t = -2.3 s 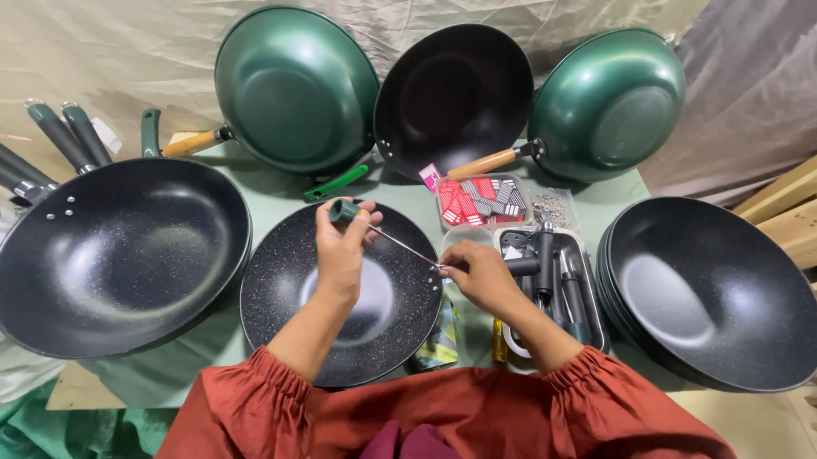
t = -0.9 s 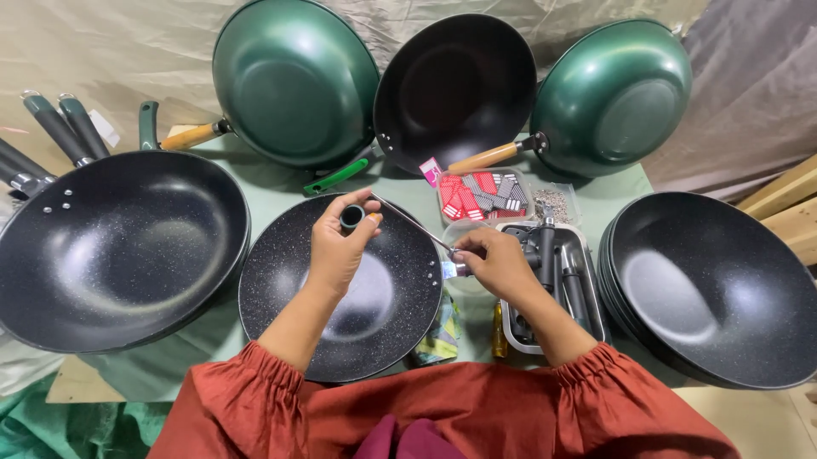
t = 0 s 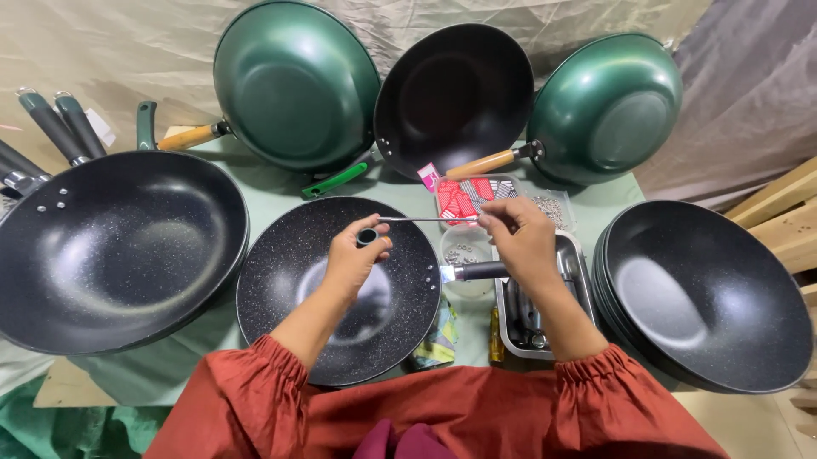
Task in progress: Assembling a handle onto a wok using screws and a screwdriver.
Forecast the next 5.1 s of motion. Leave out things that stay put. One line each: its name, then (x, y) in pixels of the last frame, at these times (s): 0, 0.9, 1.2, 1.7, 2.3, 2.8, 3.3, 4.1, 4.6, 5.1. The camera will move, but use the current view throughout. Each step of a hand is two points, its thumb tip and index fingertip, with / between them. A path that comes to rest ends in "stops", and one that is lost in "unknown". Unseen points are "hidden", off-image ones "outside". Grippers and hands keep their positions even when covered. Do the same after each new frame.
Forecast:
dark green handle end cap: (366, 237) (386, 245) (363, 231) (345, 219) (355, 226) (354, 225) (346, 221) (332, 200) (330, 198) (338, 202)
long metal eye bolt: (431, 219) (435, 204) (425, 206) (395, 218) (401, 227) (403, 232) (396, 231) (390, 224) (384, 234) (387, 234)
left hand: (390, 242)/(379, 218) (408, 251)/(404, 230) (387, 234)/(374, 210) (362, 216)/(355, 185) (375, 216)/(373, 195) (376, 216)/(374, 210) (367, 213)/(365, 203) (329, 194)/(332, 182) (325, 193)/(329, 182) (344, 198)/(332, 182)
right hand: (480, 217)/(480, 206) (469, 167)/(466, 163) (475, 196)/(473, 187) (433, 252)/(428, 245) (421, 253)/(415, 245) (422, 252)/(417, 242) (421, 255)/(415, 245) (419, 255)/(414, 248) (420, 261)/(416, 255) (422, 263)/(418, 257)

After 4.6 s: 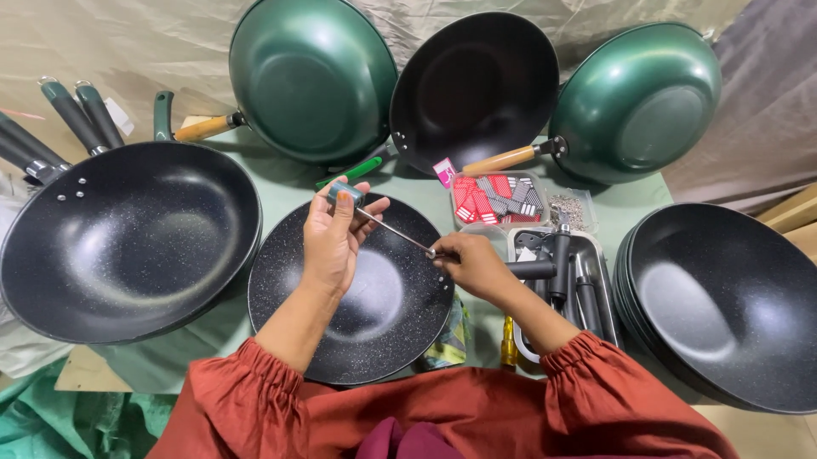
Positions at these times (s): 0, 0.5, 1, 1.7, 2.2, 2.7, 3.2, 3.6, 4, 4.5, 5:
dark green handle end cap: (346, 195) (354, 200) (423, 247) (441, 250) (485, 254) (532, 241) (643, 229) (646, 235) (653, 243) (624, 247) (565, 260)
long metal eye bolt: (400, 233) (403, 233) (392, 219) (397, 224) (452, 238) (499, 242) (605, 215) (608, 226) (611, 240) (592, 248) (585, 258)
black tubular handle grip: (527, 270) (527, 270) (527, 270) (527, 270) (527, 270) (527, 270) (525, 272) (526, 269) (528, 254) (529, 253) (525, 264)
left hand: (341, 191)/(345, 179) (360, 196)/(348, 179) (406, 222)/(419, 212) (423, 235)/(429, 233) (424, 226)/(438, 227) (480, 251)/(488, 237) (488, 296)/(484, 262) (484, 285)/(483, 264) (484, 271)/(480, 252) (484, 270)/(481, 251) (488, 279)/(481, 259)
right hand: (435, 261)/(432, 255) (438, 263)/(434, 257) (439, 257)/(431, 249) (452, 268)/(445, 252) (507, 256)/(496, 253) (560, 238)/(548, 239) (680, 230)/(667, 229) (686, 234)/(670, 233) (694, 239)/(675, 241) (665, 238)/(647, 241) (591, 249)/(576, 254)

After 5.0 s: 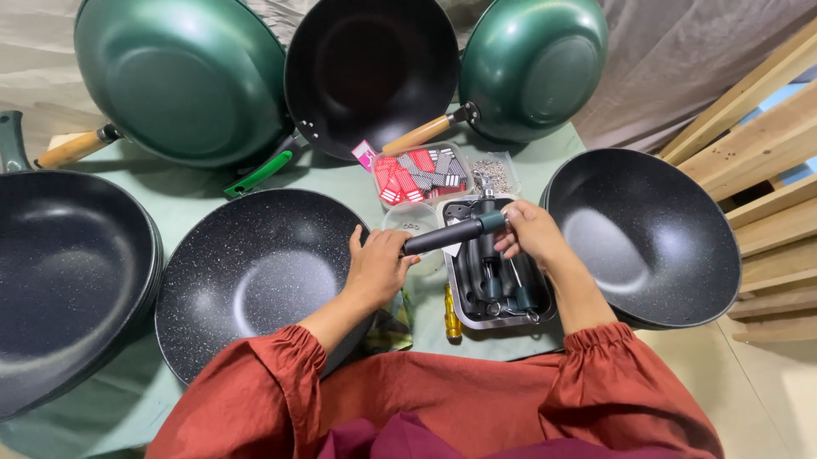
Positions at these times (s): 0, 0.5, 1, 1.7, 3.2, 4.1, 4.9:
left hand: (417, 257)/(408, 238) (416, 263)/(409, 243) (417, 264)/(409, 244) (404, 268)/(402, 246) stops
right hand: (511, 209)/(499, 216) (503, 241)/(489, 215) (489, 246)/(484, 223) (479, 252)/(481, 231) (488, 253)/(482, 228) (491, 254)/(486, 225) (484, 251)/(486, 227)

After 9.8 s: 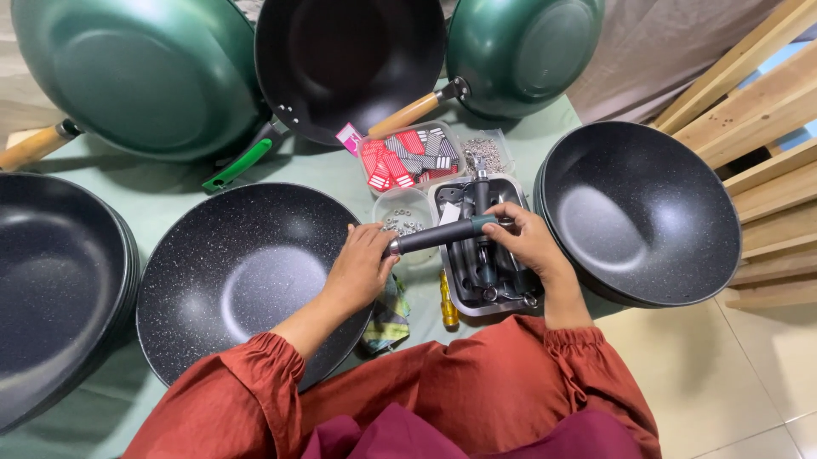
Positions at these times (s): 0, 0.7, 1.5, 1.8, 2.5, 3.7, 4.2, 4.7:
dark green handle end cap: (485, 224) (485, 223) (483, 224) (485, 224) (485, 223) (473, 204) stops
long metal eye bolt: (506, 223) (506, 219) (505, 222) (506, 220) (506, 219) (493, 199) stops
black tubular handle grip: (437, 236) (436, 236) (437, 235) (437, 236) (437, 236) (427, 220) stops
right hand: (486, 226)/(487, 214) (485, 225)/(486, 204) (488, 221)/(488, 217) (487, 225)/(487, 212) (488, 226)/(487, 204) (481, 205)/(475, 190) (482, 201)/(477, 192) (482, 192)/(479, 193)

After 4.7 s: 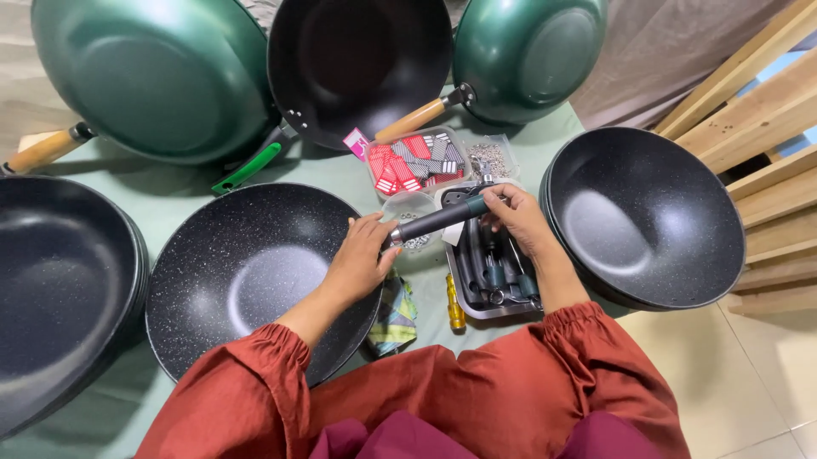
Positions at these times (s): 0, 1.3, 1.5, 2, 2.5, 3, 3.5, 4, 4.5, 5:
right hand: (487, 193)/(483, 194) (483, 189)/(480, 186) (494, 191)/(484, 183) (494, 186)/(484, 181) (489, 191)/(481, 180) (490, 185)/(484, 180) (489, 197)/(487, 181) (489, 190)/(487, 184) (487, 193)/(487, 176) (488, 182)/(488, 193)

